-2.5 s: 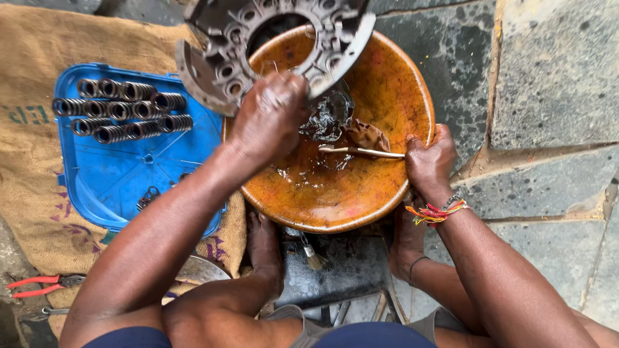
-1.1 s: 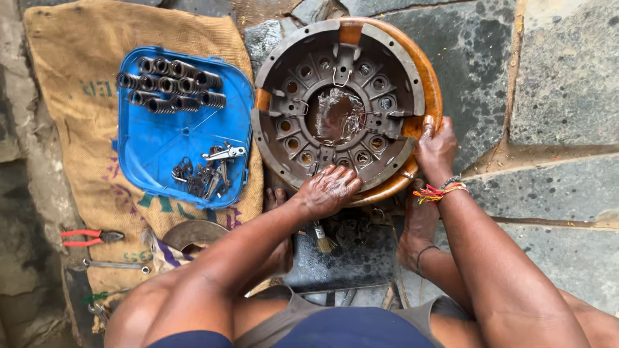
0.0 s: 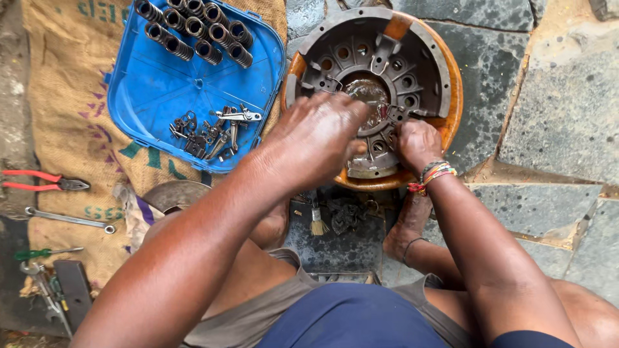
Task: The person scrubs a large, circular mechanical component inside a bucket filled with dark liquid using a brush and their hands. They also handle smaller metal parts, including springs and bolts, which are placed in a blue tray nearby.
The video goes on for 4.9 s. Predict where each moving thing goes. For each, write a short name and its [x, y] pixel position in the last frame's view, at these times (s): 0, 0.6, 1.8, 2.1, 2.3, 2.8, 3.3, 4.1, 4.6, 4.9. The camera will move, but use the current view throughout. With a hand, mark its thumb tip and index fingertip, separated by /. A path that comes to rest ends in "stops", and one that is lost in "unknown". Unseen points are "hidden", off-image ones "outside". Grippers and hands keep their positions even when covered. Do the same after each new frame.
round metal clutch cover: [368, 94] [368, 94] [368, 94] [368, 94] [368, 94] [368, 94] [368, 94] [368, 94] [368, 94] [381, 106]
small brown cleaning rag: hidden hidden [405, 133] [402, 129] [400, 125] [395, 116] [390, 107] [363, 93] [372, 64] [362, 47]
left hand: [362, 148]/[359, 117] [343, 147]/[337, 116] [339, 144]/[336, 122] [340, 145]/[341, 123] [339, 146]/[340, 123] [341, 145]/[337, 126] [331, 140]/[332, 119] [318, 155]/[314, 107] [320, 150]/[288, 98] [317, 113]/[291, 86]
right hand: [396, 133]/[398, 135] [406, 129]/[408, 135] [418, 141]/[426, 150] [418, 135]/[425, 136] [390, 138]/[400, 120] [406, 124]/[408, 136] [408, 109]/[407, 110] [374, 105]/[368, 96] [380, 69]/[377, 57] [359, 65]/[357, 56]

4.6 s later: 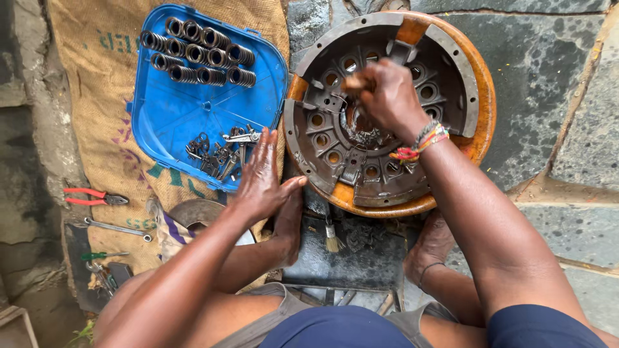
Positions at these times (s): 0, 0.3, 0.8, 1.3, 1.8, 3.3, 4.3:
small brown cleaning rag: [354, 85] [345, 65] [359, 51] [323, 73] hidden [353, 67] [367, 131]
left hand: [303, 180]/[267, 129] [305, 136]/[276, 112] [301, 132]/[275, 109] [300, 131]/[276, 108] [298, 132]/[275, 109] [300, 131]/[277, 110] [301, 127]/[278, 107]
right hand: [364, 89]/[359, 76] [345, 83]/[342, 73] [370, 47]/[370, 40] [318, 71]/[319, 65] [343, 71]/[349, 77] [362, 72]/[351, 66] [384, 123]/[390, 131]

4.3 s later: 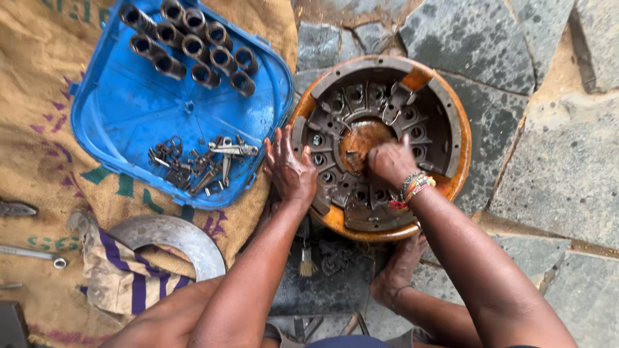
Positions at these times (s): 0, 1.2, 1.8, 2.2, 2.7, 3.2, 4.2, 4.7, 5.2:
round metal clutch cover: [373, 144] [373, 137] [389, 147] stops
small brown cleaning rag: [359, 159] [356, 155] [354, 157] [355, 154] [361, 140] hidden hidden hidden hidden
left hand: [307, 149]/[286, 125] [314, 157]/[287, 138] [393, 169]/[374, 127] [417, 206]/[401, 146] [397, 191]/[376, 128] [373, 187]/[352, 123] [377, 192]/[355, 125] [370, 193]/[342, 124] [388, 206]/[358, 133]
right hand: [377, 154]/[380, 162] [371, 155]/[373, 166] [367, 146]/[363, 150] [369, 156]/[361, 153] [370, 149]/[371, 147] [321, 175]/[323, 166] [325, 167]/[329, 163] [344, 177]/[346, 174] [343, 183]/[345, 180]

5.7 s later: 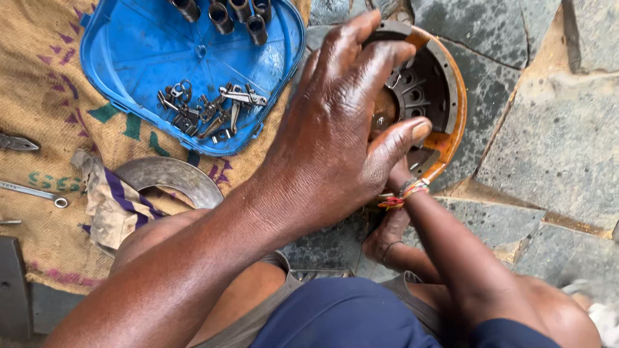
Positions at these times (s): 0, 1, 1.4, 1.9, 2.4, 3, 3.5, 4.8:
small brown cleaning rag: hidden hidden hidden hidden [419, 113] [421, 88] [416, 87] [414, 105]
left hand: [414, 132]/[401, 54] [417, 147]/[407, 73] [418, 136]/[403, 59] [414, 128]/[397, 48] [400, 118]/[385, 42] [409, 125]/[391, 51] [411, 132]/[395, 56] [400, 138]/[390, 60]
right hand: [367, 141]/[367, 140] [386, 133]/[382, 131] [365, 121]/[367, 105] [375, 110]/[377, 96] [427, 118]/[423, 116] [444, 83]/[439, 81] [425, 98]/[430, 78] [413, 106]/[420, 95]

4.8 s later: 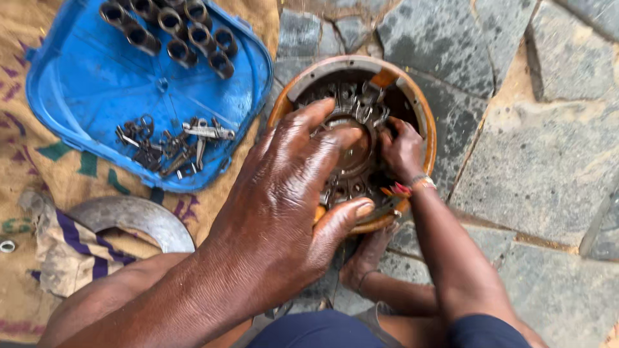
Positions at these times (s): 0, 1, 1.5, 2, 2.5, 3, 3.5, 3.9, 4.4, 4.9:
small brown cleaning rag: [386, 130] [389, 145] [379, 146] [385, 146] [398, 138] [389, 137] [401, 147] [388, 149] [395, 153] [483, 199]
left hand: [360, 212]/[349, 135] [365, 218]/[357, 142] [371, 230]/[365, 152] [377, 238]/[370, 157] [368, 243]/[364, 167] [371, 253]/[368, 174] [371, 250]/[368, 173] [369, 248]/[368, 176] [367, 243]/[367, 184] [355, 246]/[364, 210]
right hand: [384, 132]/[391, 121] [396, 146]/[387, 142] [387, 151]/[381, 146] [373, 171]/[370, 156] [404, 139]/[412, 142] [400, 165]/[390, 139] [424, 154]/[421, 148] [399, 166]/[400, 152] [408, 167]/[403, 149] [516, 221]/[512, 200]

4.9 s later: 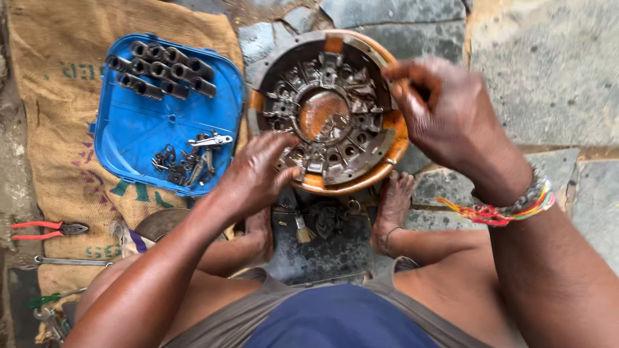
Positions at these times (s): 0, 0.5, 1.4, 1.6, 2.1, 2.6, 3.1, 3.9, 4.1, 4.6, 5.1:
round metal clutch cover: [323, 111] [323, 111] [323, 111] [323, 111] [307, 125] [309, 128] [309, 128] [308, 130] [312, 132] [307, 125] [304, 116]
small brown cleaning rag: [363, 89] [359, 95] [367, 108] [353, 101] [366, 119] [368, 118] [353, 87] [345, 63] [377, 91] [350, 78] [366, 103]
left hand: [299, 177]/[296, 144] [355, 116]/[351, 97] [365, 124]/[367, 119] [359, 119]/[363, 117] [364, 126]/[368, 124] [368, 123]/[370, 122] [358, 102]/[360, 98] [359, 74]/[365, 72] [385, 112]/[389, 109] [354, 83]/[348, 73] [370, 112]/[370, 110]
right hand: [399, 96]/[392, 80] [485, 87]/[483, 69] [461, 109]/[464, 90] [447, 113]/[449, 97] [356, 167]/[382, 127] [364, 165]/[408, 133] [358, 163]/[409, 136] [358, 164]/[407, 134] [361, 168]/[409, 139] [357, 159]/[404, 129] [352, 151]/[402, 123]

